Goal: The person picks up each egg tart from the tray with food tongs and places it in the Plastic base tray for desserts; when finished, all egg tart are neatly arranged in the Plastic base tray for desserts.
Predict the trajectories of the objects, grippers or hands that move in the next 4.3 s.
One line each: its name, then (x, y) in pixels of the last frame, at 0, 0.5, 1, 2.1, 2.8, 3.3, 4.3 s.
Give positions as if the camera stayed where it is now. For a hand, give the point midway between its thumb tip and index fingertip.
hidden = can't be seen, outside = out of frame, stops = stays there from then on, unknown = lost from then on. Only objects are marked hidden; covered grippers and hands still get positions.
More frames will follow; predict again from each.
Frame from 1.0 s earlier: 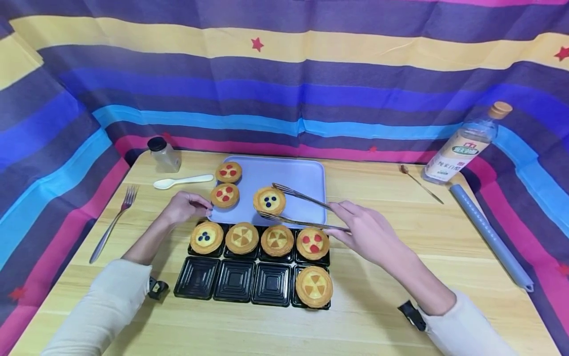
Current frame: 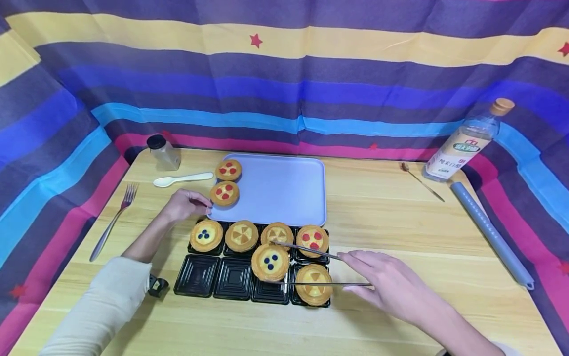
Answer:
metal food tongs: (323, 269) (325, 285) (326, 283) (299, 243) (272, 200) (256, 195) (254, 196)
egg tart with three blueberries: (270, 263) (270, 281) stops
right hand: (339, 275) (336, 291) (337, 289) (313, 247) (284, 204) (269, 200) (265, 202)

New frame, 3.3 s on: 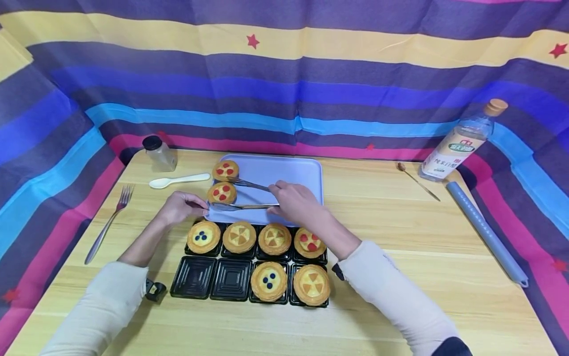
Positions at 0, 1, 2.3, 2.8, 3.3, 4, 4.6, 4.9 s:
metal food tongs: (253, 196) (251, 196) (279, 235) (279, 261) (281, 279) (283, 279) (285, 271) (274, 245)
egg tart with three red berries: (222, 194) (221, 193) (233, 230) (226, 259) (228, 278) stops
right hand: (266, 201) (263, 202) (294, 240) (293, 269) (290, 284) (292, 284) (294, 275) (290, 251)

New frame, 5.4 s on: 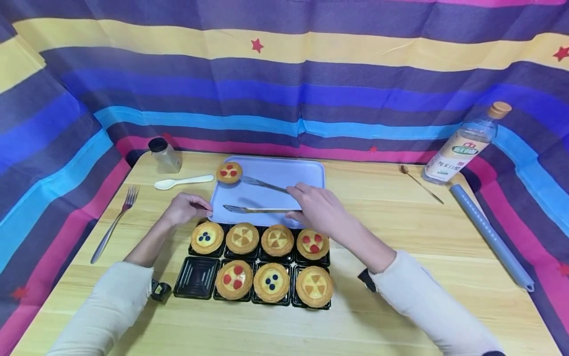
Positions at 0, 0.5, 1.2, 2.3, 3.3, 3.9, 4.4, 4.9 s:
metal food tongs: (271, 199) (264, 178) (255, 177) (270, 184) (265, 220) (251, 252) (244, 269) (244, 273)
egg tart with three red berries: (229, 173) (229, 173) (229, 173) (237, 178) (221, 216) (203, 252) (194, 273) (194, 277)
right hand: (284, 204) (272, 183) (262, 183) (277, 189) (275, 225) (263, 257) (251, 273) (247, 277)

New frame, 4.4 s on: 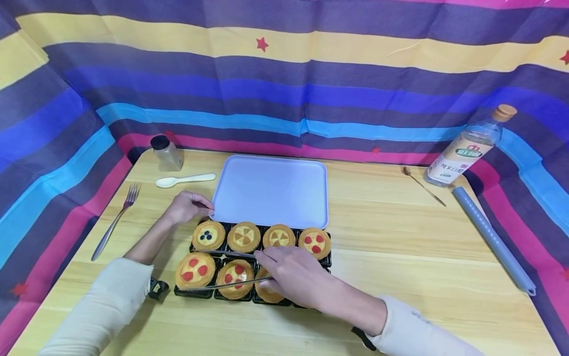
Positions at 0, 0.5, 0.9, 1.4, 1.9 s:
metal food tongs: (246, 269) (247, 273) (248, 274) (278, 272) (344, 243)
right hand: (254, 273) (249, 277) (252, 278) (288, 277) (358, 258)

